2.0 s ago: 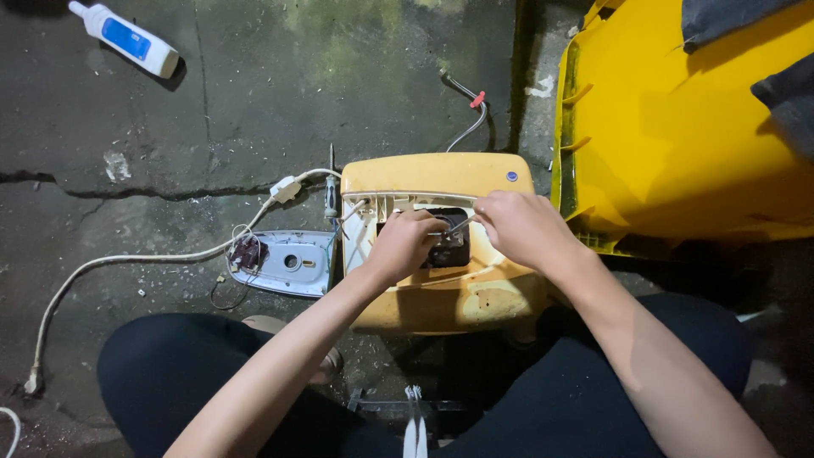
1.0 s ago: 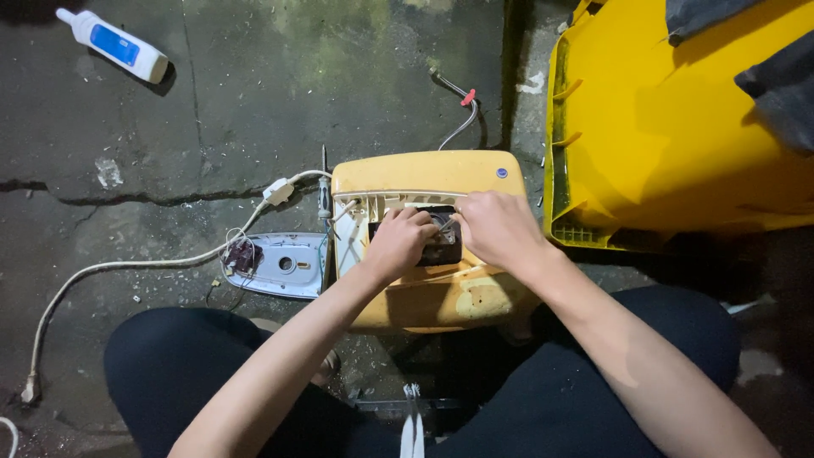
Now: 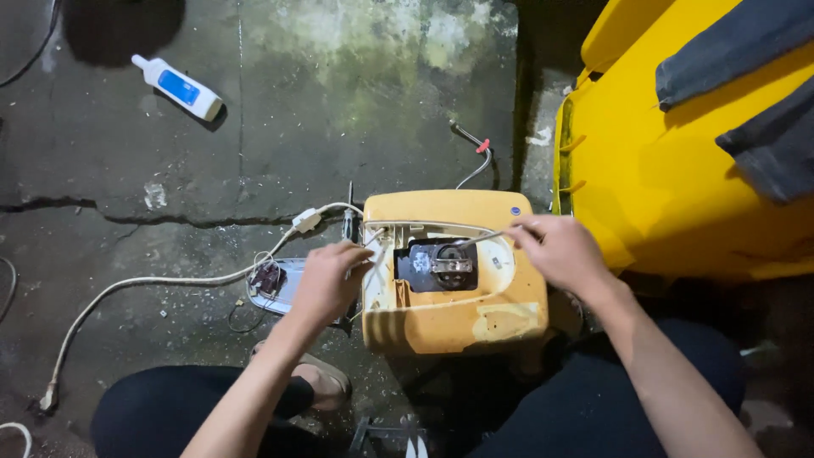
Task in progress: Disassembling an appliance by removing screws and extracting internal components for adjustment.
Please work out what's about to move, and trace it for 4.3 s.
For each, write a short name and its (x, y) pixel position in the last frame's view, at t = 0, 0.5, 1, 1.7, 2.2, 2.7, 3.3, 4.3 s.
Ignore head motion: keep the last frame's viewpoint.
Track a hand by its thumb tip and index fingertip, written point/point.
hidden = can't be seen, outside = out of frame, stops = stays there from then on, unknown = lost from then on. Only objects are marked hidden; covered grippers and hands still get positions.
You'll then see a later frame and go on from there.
small steel wrench: (483, 238) (487, 264) (472, 252) (450, 247) (457, 242) (466, 246) (459, 249) hidden
green and yellow ground wire: (413, 307) (434, 302) (406, 292) (367, 277) (377, 279) (410, 320) (400, 315) (369, 328)
left hand: (369, 268)/(374, 258) (415, 280)/(420, 260) (410, 265)/(414, 252) (369, 280)/(361, 277) (369, 281)/(372, 300) (392, 284)/(395, 296) (377, 280)/(364, 287) (444, 264)/(440, 264)
right hand: (515, 231)/(510, 231) (501, 249)/(498, 247) (485, 239)/(484, 240) (463, 233)/(465, 233) (477, 228)/(475, 231) (485, 234)/(482, 236) (474, 242)/(467, 237) (458, 249)/(469, 252)

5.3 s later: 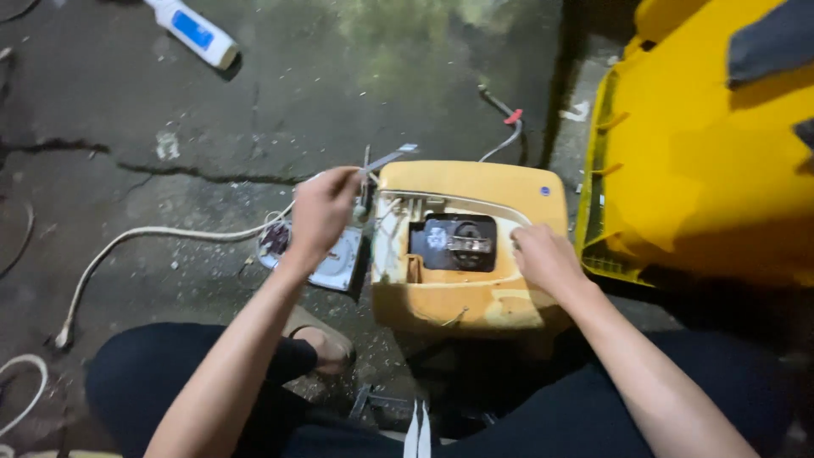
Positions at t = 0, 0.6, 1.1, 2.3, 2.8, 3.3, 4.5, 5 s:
small steel wrench: (385, 159) (324, 219) (292, 250) (292, 250) (292, 250) (303, 257) (289, 263) (289, 263)
small metal clip: hidden hidden (506, 230) (486, 247) (482, 246) stops
left hand: (356, 180)/(362, 172) (303, 280)/(303, 288) (340, 267)/(339, 259) (342, 263)/(341, 259) (323, 255)/(316, 247) (302, 275)/(298, 271) (295, 254)/(276, 237) (279, 255)/(261, 243)
right hand: (518, 252)/(518, 246) (515, 244)/(515, 234) (513, 237)/(517, 229) (496, 251)/(495, 242) (492, 250)/(491, 242) stops

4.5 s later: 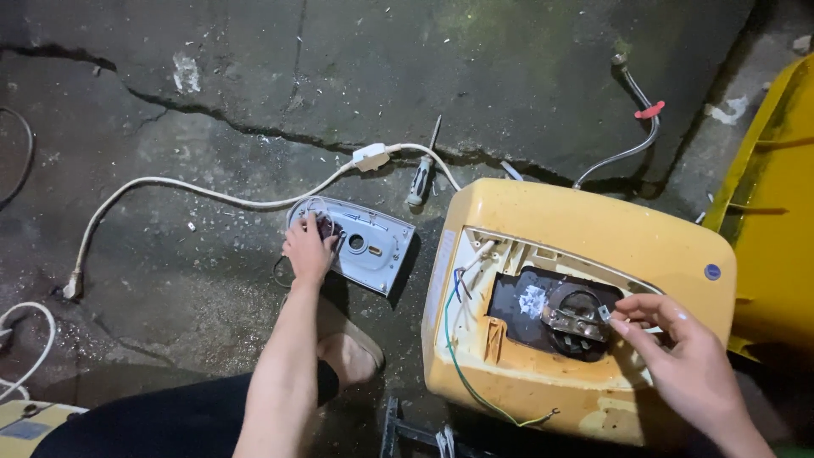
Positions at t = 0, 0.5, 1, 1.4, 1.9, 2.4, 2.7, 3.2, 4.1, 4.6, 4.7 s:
dark brown thermostat with wires: (320, 228) (309, 234) (304, 239) stops
small metal clip: (605, 313) (603, 313) (604, 312) (606, 310) (594, 301) (582, 304) (584, 305) (584, 307) (585, 310) (582, 307) hidden
left hand: (333, 238)/(313, 215) (315, 236)/(294, 219) (384, 251)/(389, 233) (388, 250)/(388, 240) (344, 176)/(351, 177) (526, 309)/(547, 302) (577, 332)/(578, 328) (593, 326)/(589, 327) (578, 291)/(598, 279) (576, 298)/(590, 288) (572, 295)/(590, 283)
right hand: (618, 327)/(617, 313) (618, 329)/(616, 311) (619, 326)/(616, 311) (621, 323)/(615, 309) (604, 315)/(602, 289) (593, 319)/(591, 297) (594, 323)/(593, 303) (592, 319)/(585, 306) (595, 326)/(590, 311) (593, 322)/(591, 308) (604, 322)/(601, 301)

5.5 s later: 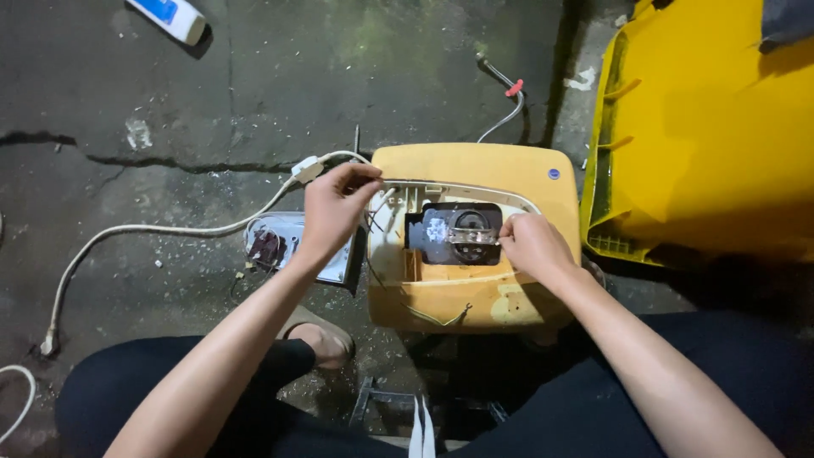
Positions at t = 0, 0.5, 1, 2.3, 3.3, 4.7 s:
small steel wrench: hidden hidden (309, 247) (294, 260) stops
dark brown thermostat with wires: (266, 248) (266, 248) (266, 248) (268, 242) (78, 84) (487, 220)
left hand: (377, 188)/(381, 173) (298, 258)/(298, 254) (306, 253)/(305, 249) (290, 255)/(251, 245) (46, 84)/(91, 80) (433, 189)/(431, 147)
right hand: (504, 241)/(502, 242) (523, 240)/(514, 229) (514, 243)/(514, 239) (496, 223)/(505, 214) (511, 200)/(507, 190) (503, 213)/(487, 184)

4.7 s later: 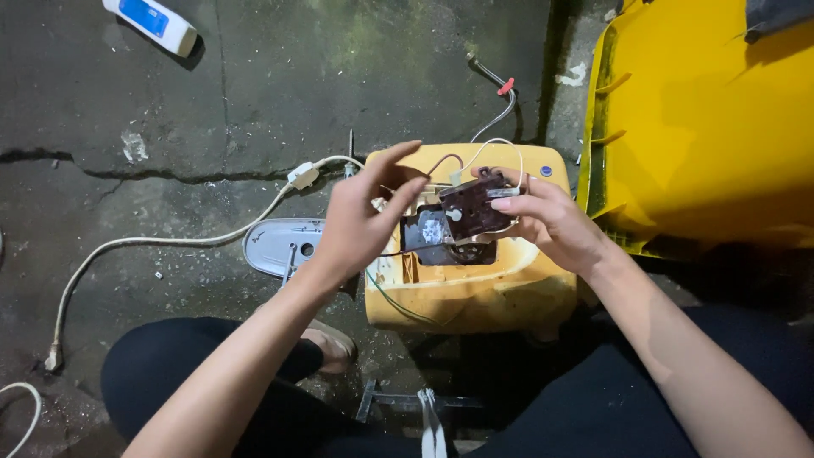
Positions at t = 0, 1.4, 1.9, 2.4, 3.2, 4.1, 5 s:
dark brown thermostat with wires: (477, 207) (441, 242) (434, 246) (433, 235) (427, 237) (441, 230) (449, 216)
left hand: (423, 181)/(419, 138) (433, 189)/(436, 192) (431, 192)/(434, 196) (432, 226)/(437, 215) (431, 207)/(433, 197) (436, 208)/(436, 213) (442, 209)/(438, 198)
right hand: (495, 203)/(479, 175) (444, 230)/(435, 218) (419, 242)/(424, 210) (415, 263)/(432, 208) (411, 270)/(416, 233) (427, 249)/(431, 219) (433, 229)/(461, 162)

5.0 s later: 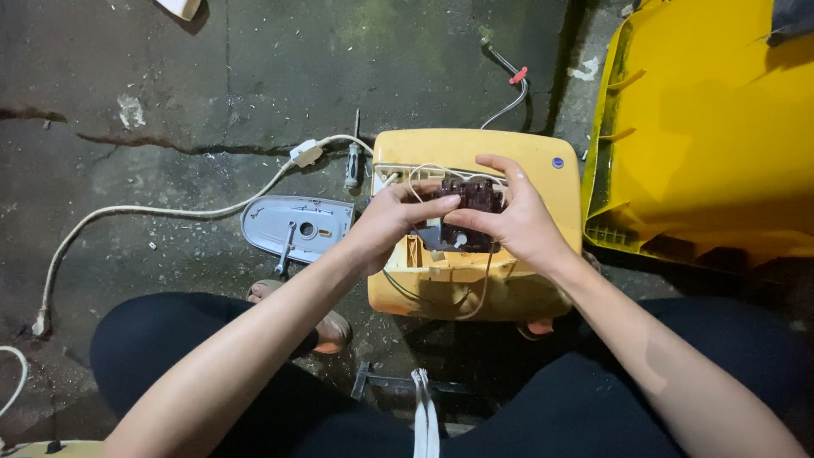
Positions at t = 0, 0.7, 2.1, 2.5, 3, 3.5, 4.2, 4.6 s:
dark brown thermostat with wires: (468, 212) (446, 185) (435, 182) (437, 182) (439, 185) (453, 193) (445, 183) (441, 177)
left hand: (460, 205)/(453, 193) (442, 172)/(433, 171) (426, 162)/(421, 172) (430, 162)/(425, 171) (431, 165)/(428, 172) (449, 185)/(440, 173) (440, 169)/(434, 166) (428, 163)/(432, 162)
right hand: (448, 224)/(478, 158) (489, 180)/(484, 179) (499, 207)/(521, 219) (483, 243)/(518, 232) (494, 266)/(507, 245) (487, 173)/(484, 165) (484, 183)/(477, 158) (483, 181)/(484, 145)

